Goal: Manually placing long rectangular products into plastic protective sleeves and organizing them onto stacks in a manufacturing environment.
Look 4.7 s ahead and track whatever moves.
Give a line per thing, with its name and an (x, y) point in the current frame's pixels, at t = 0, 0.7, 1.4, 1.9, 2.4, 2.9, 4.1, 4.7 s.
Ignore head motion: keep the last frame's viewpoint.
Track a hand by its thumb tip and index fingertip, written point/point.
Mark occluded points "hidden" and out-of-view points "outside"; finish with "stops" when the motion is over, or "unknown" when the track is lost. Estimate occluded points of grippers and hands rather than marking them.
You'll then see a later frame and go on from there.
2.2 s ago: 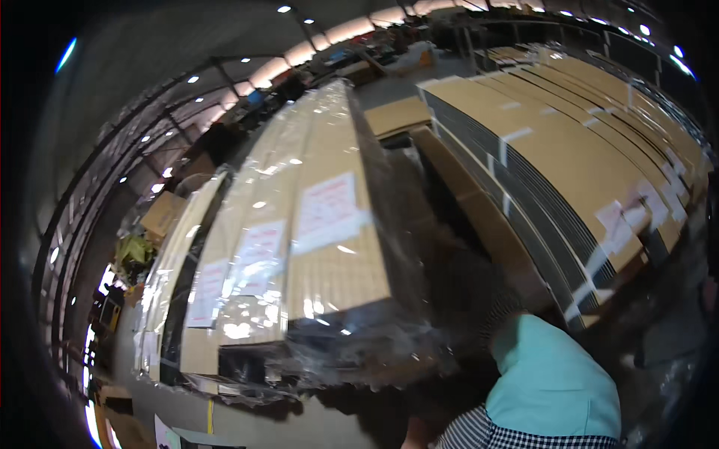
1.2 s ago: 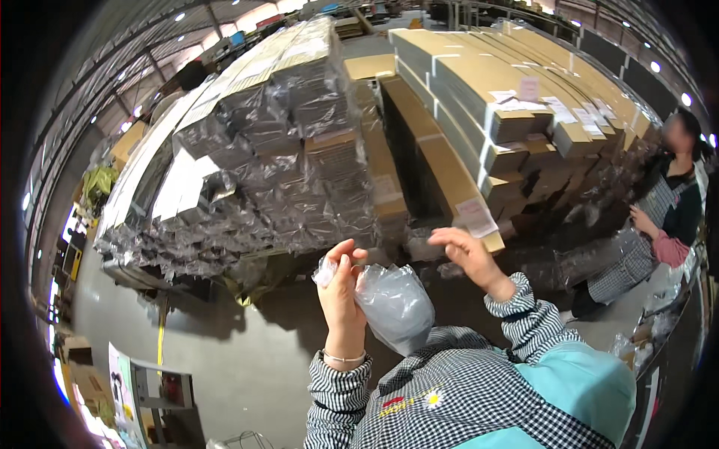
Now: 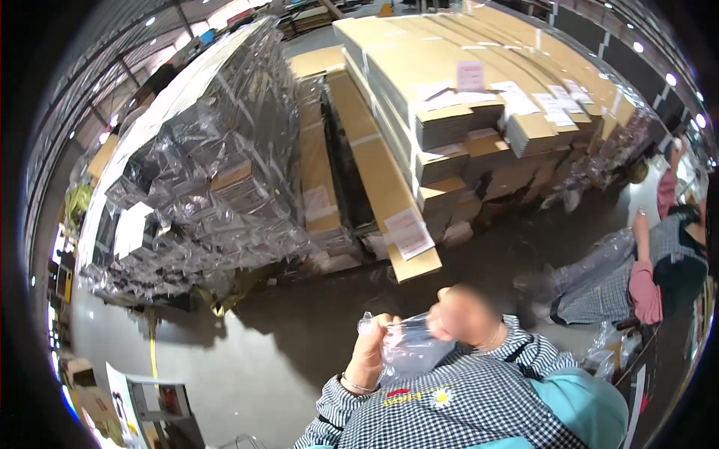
bunch of clear plastic sleeves: (411, 348) (394, 294) (375, 303) (384, 312) (393, 321) (363, 352) (296, 312) (314, 302)
long strapped bundle of brown boards: (376, 168) (376, 168) (375, 168) (369, 129) (389, 279) (380, 292) (303, 148) (308, 146)
left hand: (367, 328)/(383, 338) (390, 266)/(392, 270) (365, 244)/(367, 243) (392, 266)/(381, 258) (356, 293)/(354, 270) (357, 314)/(348, 321) (283, 300)/(287, 289) (302, 281)/(307, 267)
right hand: (460, 300)/(462, 317) (441, 241)/(440, 244) (427, 230)/(424, 232) (420, 259)/(416, 252) (406, 258)/(401, 251) (405, 300)/(414, 276) (312, 115)/(313, 120) (361, 176)/(371, 157)

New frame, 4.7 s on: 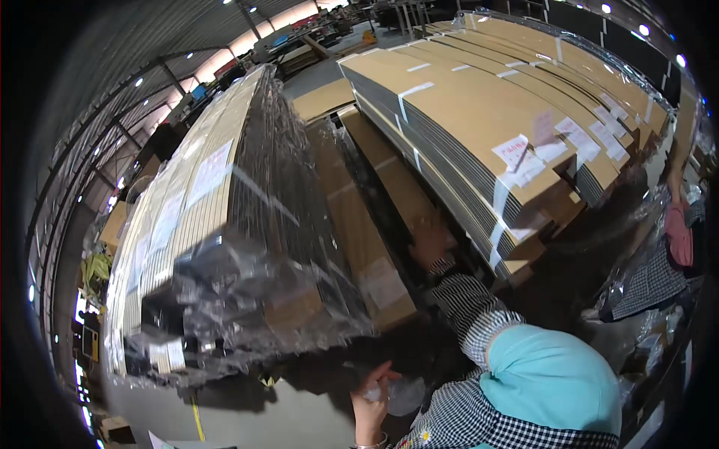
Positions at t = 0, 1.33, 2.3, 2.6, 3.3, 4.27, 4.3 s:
bunch of clear plastic sleeves: (404, 395) (518, 426) (479, 382) hidden hidden (471, 437) (478, 444)
long strapped bundle of brown boards: (399, 189) (481, 275) (481, 275) (470, 249) (462, 256) (493, 388) (496, 383)
left hand: (387, 376)/(388, 362) (488, 408)/(498, 405) (458, 355)/(456, 353) (448, 331)/(452, 328) (450, 352)/(446, 347) (463, 403)/(454, 413) (462, 416)/(454, 423)
right hand: (411, 240)/(419, 216) (543, 394)/(542, 400) (503, 321)/(501, 317) (481, 296)/(476, 298) (486, 317)/(480, 317) (497, 379)/(504, 353) (492, 387)/(499, 357)

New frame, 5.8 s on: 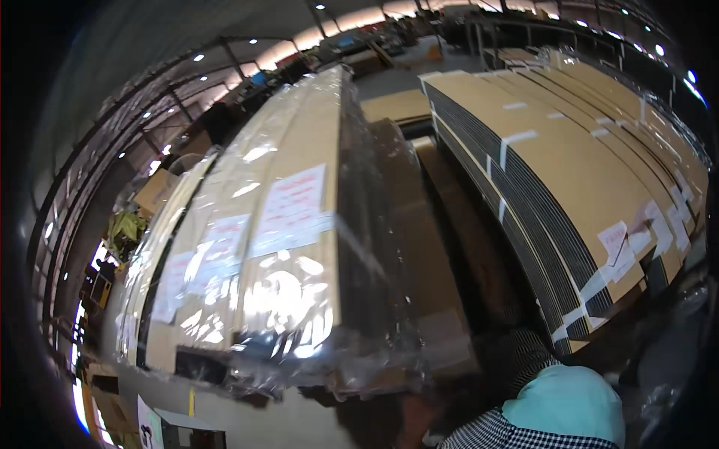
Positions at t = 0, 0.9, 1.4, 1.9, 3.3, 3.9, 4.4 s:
bunch of clear plastic sleeves: hidden outside outside (512, 443) hidden hidden outside
long strapped bundle of brown boards: (472, 230) (510, 329) (510, 329) (510, 329) (510, 302) outside outside
left hand: (442, 399)/(438, 386) outside outside (505, 434)/(506, 430) (485, 413)/(482, 400) outside/(487, 446) outside
right hand: (477, 268)/(484, 256) outside/(504, 437) outside (549, 416)/(549, 414) (522, 385)/(518, 379) (534, 422)/(531, 413) outside/(500, 438)

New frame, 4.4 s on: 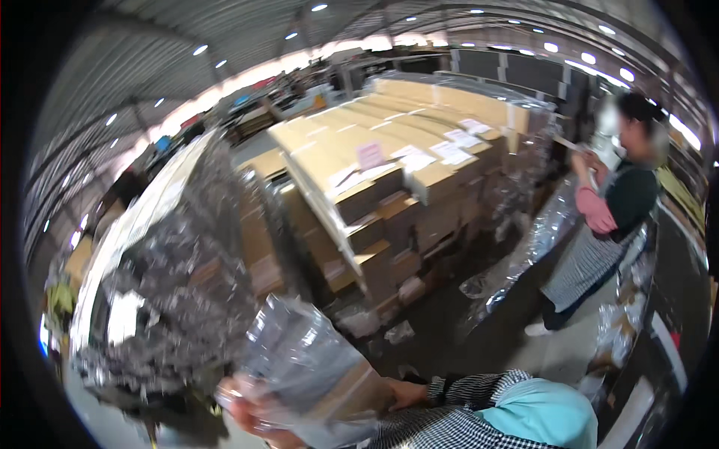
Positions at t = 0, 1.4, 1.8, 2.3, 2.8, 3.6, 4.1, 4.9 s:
bunch of clear plastic sleeves: (264, 415) hidden (293, 351) (299, 365) (365, 385) (383, 399) (374, 383) hidden
long strapped bundle of brown boards: (326, 376) (250, 218) stops
long strapped bundle of brown boards: (315, 236) (315, 236) (319, 239) (340, 294) (340, 294) (340, 294) (327, 268) (309, 242)
left hand: (239, 404)/(230, 386) (302, 355)/(305, 346) (275, 343)/(268, 335) (261, 350)/(260, 338) (346, 374)/(353, 381) (379, 386)/(380, 382) (363, 358)/(365, 356) (352, 351)/(349, 349)
right hand: (388, 410)/(373, 374) (324, 261)/(327, 256) (335, 281)/(336, 266) (332, 349)/(326, 332) (374, 359)/(382, 366) (415, 361)/(414, 365) (393, 335)/(393, 331) (380, 330)/(378, 329)

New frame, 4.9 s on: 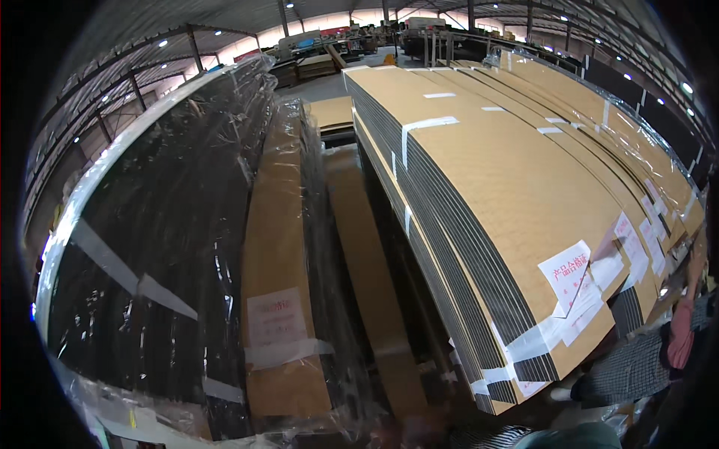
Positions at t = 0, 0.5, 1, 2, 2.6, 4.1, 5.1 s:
long strapped bundle of brown boards: (376, 292) outside outside outside (315, 210) (246, 216) (246, 216)
left hand: (388, 418)/(383, 413) (391, 447)/(382, 433) outside outside outside unknown
right hand: (433, 409)/(431, 405) (439, 423)/(434, 418) outside/(444, 442) (375, 112)/(380, 102) (360, 157)/(349, 162) unknown

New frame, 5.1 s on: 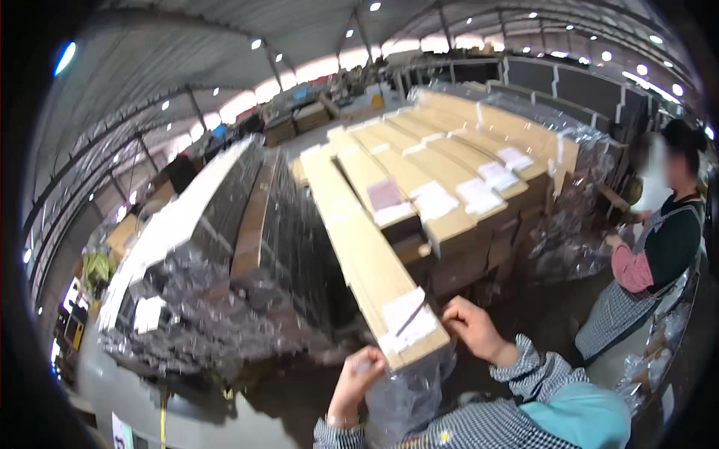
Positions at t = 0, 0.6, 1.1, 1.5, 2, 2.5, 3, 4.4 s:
bunch of clear plastic sleeves: (404, 398) (376, 407) (402, 409) (378, 426) (349, 448) (285, 438) (243, 404) (287, 414)
long strapped bundle of brown boards with folded label: (365, 258) (362, 290) (353, 235) (384, 388) (369, 391) (239, 298) (275, 219) (205, 237)
long strapped bundle of brown boards: hidden hidden hidden (342, 223) (342, 223) hidden hidden (328, 255)
left hand: (385, 361)/(382, 362) (357, 340)/(365, 353) (394, 389)/(382, 368) (374, 396)/(370, 379) (337, 410)/(347, 418) (251, 398)/(247, 389) (205, 382)/(204, 378) (258, 380)/(251, 361)
right hand: (446, 320)/(446, 318) (427, 299)/(422, 309) (433, 356)/(431, 352) (413, 363)/(410, 360) (403, 429)/(394, 392) (326, 302)/(331, 271) (265, 157)/(264, 165) (360, 329)/(363, 302)

